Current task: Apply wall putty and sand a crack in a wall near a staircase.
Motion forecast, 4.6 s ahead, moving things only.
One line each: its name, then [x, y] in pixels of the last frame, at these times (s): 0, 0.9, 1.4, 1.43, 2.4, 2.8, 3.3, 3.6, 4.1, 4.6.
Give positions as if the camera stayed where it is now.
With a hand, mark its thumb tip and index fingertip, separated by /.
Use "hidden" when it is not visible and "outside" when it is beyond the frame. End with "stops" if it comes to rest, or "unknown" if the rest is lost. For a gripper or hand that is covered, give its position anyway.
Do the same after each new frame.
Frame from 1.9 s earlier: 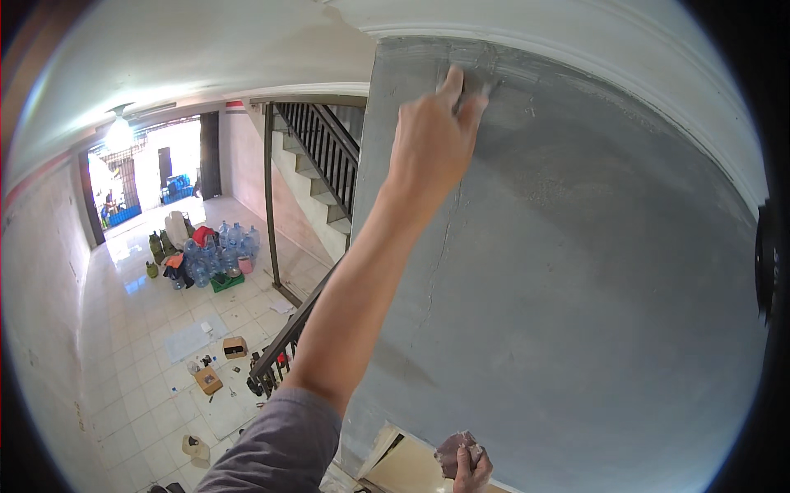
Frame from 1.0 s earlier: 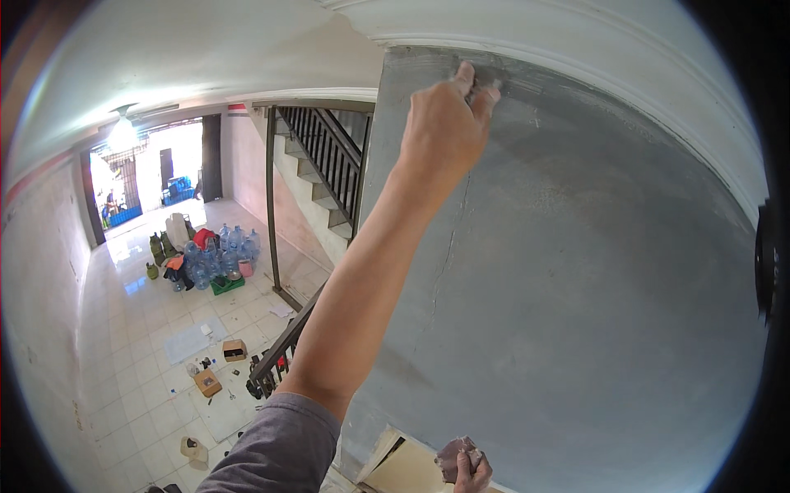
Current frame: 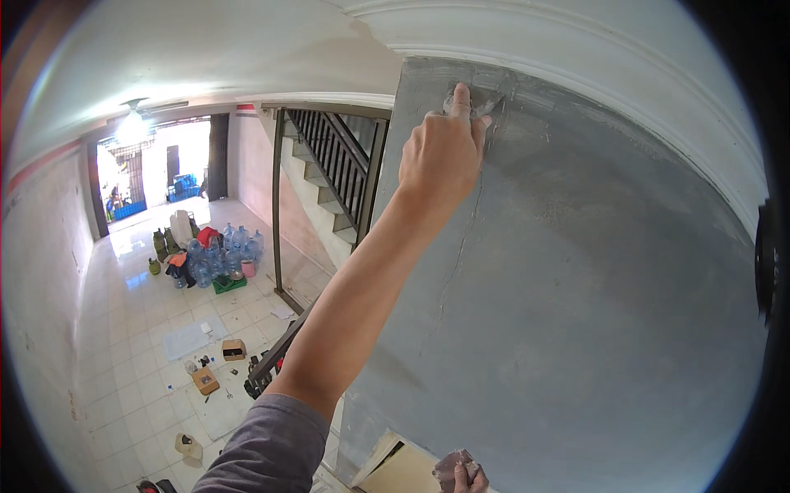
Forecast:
metal putty knife: [472, 108] [416, 76] [416, 133] [414, 139] [415, 71] [391, 252] [390, 238] [403, 234] [409, 236] [390, 215]
folded brown sandpaper: [454, 470] [447, 473] [440, 472] [440, 473] [436, 482] [435, 488] [437, 486] [437, 485] [443, 489] [437, 489]
left hand: [476, 112]/[449, 86] [428, 87]/[403, 67] [425, 134]/[403, 108] [423, 144]/[402, 118] [427, 84]/[405, 62] [399, 250]/[384, 214] [400, 238]/[386, 203] [410, 236]/[394, 200] [419, 238]/[401, 202] [407, 212]/[388, 177]
right hand: [457, 463]/[453, 461] [449, 468]/[448, 463] [444, 465]/[443, 468] [444, 466]/[443, 469] [439, 475]/[441, 471] [436, 484]/[438, 484] stops

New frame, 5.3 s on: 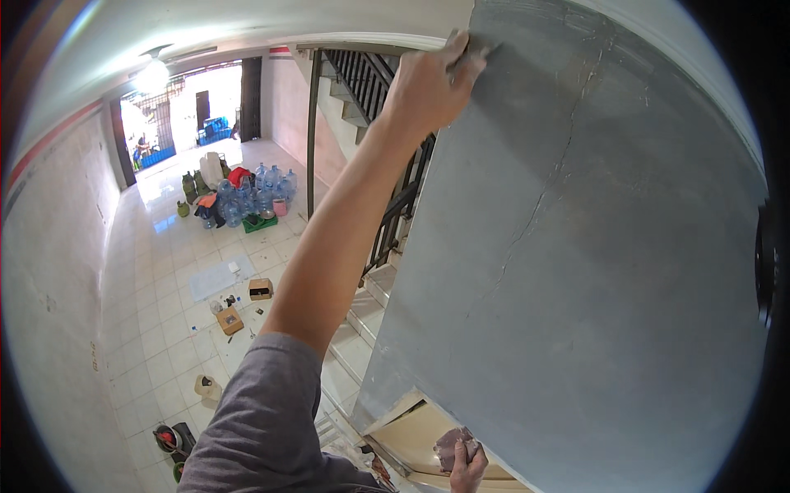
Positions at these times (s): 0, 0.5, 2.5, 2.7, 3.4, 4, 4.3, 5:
metal putty knife: [468, 57] [482, 11] [436, 329] [438, 300] [450, 291] [466, 238] [461, 273] [444, 261]
folded brown sandpaper: [454, 447] [456, 447] [466, 151] [461, 142] [515, 64] [491, 81] [506, 65] [470, 195]
left hand: [481, 72]/[462, 41] [493, 30]/[465, 11] [442, 334]/[435, 300] [446, 309]/[435, 274] [459, 302]/[448, 265] [472, 256]/[459, 214] [470, 283]/[458, 243] [444, 277]/[437, 238]
right hand: [458, 443]/[459, 445] [457, 442]/[458, 445] [493, 199]/[464, 170] [486, 181]/[462, 148] [533, 97]/[509, 57] [508, 131]/[479, 100] [520, 120]/[493, 90] [501, 201]/[475, 177]

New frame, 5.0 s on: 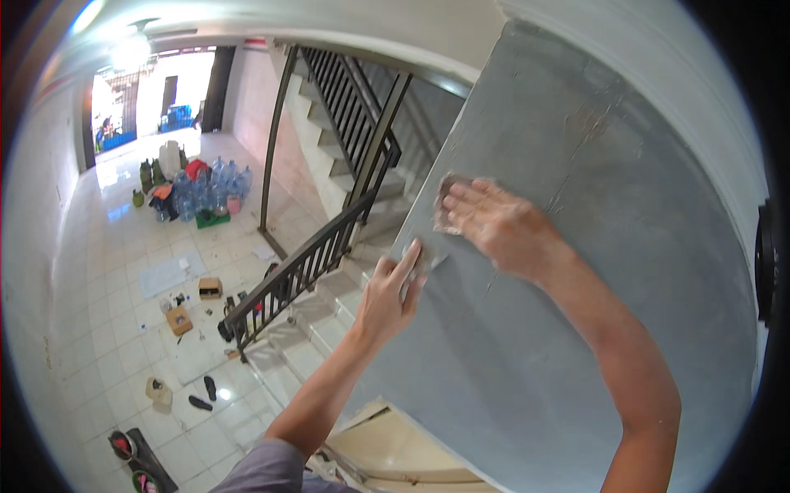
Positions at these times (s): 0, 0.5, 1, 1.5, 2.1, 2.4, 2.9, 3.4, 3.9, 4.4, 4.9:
metal putty knife: [418, 265] [457, 250] [481, 219] [565, 106] [558, 123] [571, 77] [590, 124] [620, 155] [614, 140] [602, 131] [618, 152]
folded brown sandpaper: [453, 203] [472, 109] [691, 231] [685, 285] [682, 286] [680, 285] [678, 250] [739, 345] hidden [758, 274] hidden
left hand: [417, 280]/[414, 243] [453, 271]/[454, 230] [474, 243]/[482, 199] [564, 129]/[549, 97] [560, 148]/[551, 107] [571, 106]/[564, 69] [586, 143]/[586, 102] [612, 169]/[628, 139] [602, 147]/[623, 128] [588, 136]/[612, 119] [605, 161]/[631, 140]
right hand: [482, 212]/[459, 188] [482, 139]/[474, 104] [685, 260]/[694, 229] [678, 313]/[689, 282] [671, 314]/[684, 284] [668, 315]/[682, 286] [662, 271]/[682, 240] [723, 345]/[739, 330] unknown

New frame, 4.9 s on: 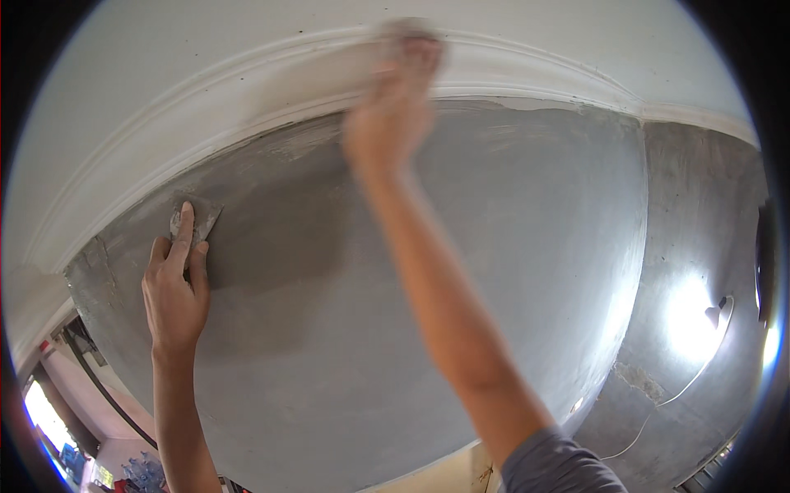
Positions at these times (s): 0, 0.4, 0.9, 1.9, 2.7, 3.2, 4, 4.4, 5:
metal putty knife: [194, 224] [196, 229] [217, 223] hidden [337, 142] [334, 138] [333, 143] [325, 143] [316, 148]
folded brown sandpaper: [410, 47] [225, 104] [360, 33] [53, 242] [590, 79] [442, 112] [599, 103] [584, 98] [532, 98]
left hand: [195, 244]/[190, 202] [194, 248]/[188, 209] [227, 241]/[213, 198] [249, 280]/[238, 251] [322, 168]/[334, 127] [317, 160]/[338, 119] [304, 164]/[330, 125] [301, 162]/[328, 122] [290, 170]/[318, 128]
right hand: [390, 69]/[410, 35] [257, 132]/[227, 108] [338, 66]/[355, 30] [71, 257]/[60, 253] [579, 81]/[584, 70] [444, 143]/[430, 107] [588, 102]/[585, 96] [578, 107]/[575, 94] [549, 113]/[533, 95]

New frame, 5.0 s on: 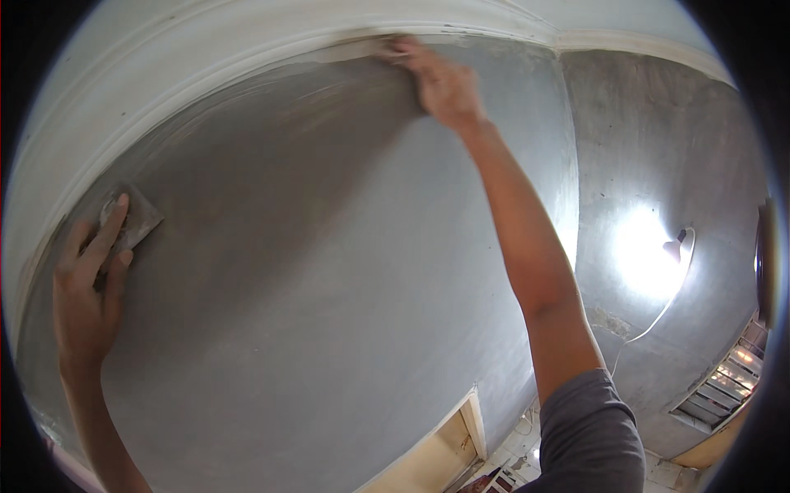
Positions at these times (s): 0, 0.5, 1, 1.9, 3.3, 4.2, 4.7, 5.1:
metal putty knife: [128, 219] [140, 225] [130, 235] [122, 239] [111, 247] [145, 229] [126, 241] [150, 206]
folded brown sandpaper: [395, 51] [394, 50] [356, 62] [461, 52] [368, 59] [506, 82] [514, 83] [313, 94]
left hand: [114, 253]/[120, 199] [134, 260]/[138, 201] [121, 265]/[126, 206] [115, 261]/[118, 215] [99, 275]/[99, 234] [126, 264]/[133, 208] [110, 270]/[119, 226] [128, 234]/[142, 185]
right hand: [421, 63]/[397, 46] [393, 77]/[387, 51] [398, 75]/[362, 63] [488, 75]/[475, 56] [397, 81]/[372, 60] [485, 96]/[477, 66] [503, 98]/[495, 78] [362, 108]/[331, 83]

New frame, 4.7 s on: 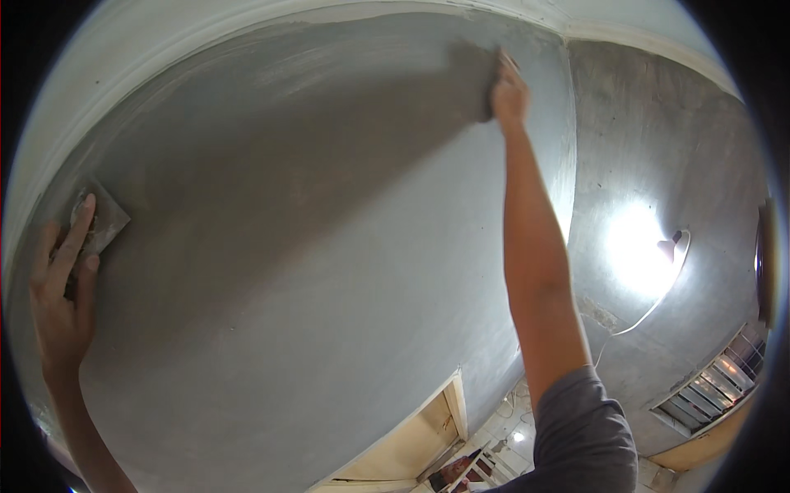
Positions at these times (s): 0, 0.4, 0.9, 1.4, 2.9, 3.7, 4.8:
metal putty knife: [96, 224] [120, 186] [156, 156] [131, 200] [99, 266] [94, 283] [115, 265]
folded brown sandpaper: [505, 62] [290, 64] [263, 142] [502, 54] [154, 166] [215, 194] [152, 202]
left hand: [82, 255]/[89, 209] [98, 216]/[112, 164] [128, 190]/[151, 132] [108, 240]/[121, 183] [91, 301]/[80, 254] [90, 318]/[72, 269] [119, 298]/[100, 243]
right hand: [492, 76]/[486, 55] [341, 78]/[309, 53] [309, 186]/[271, 155] [481, 59]/[480, 43] [176, 188]/[146, 155] [263, 238]/[220, 200] [209, 224]/[156, 197]

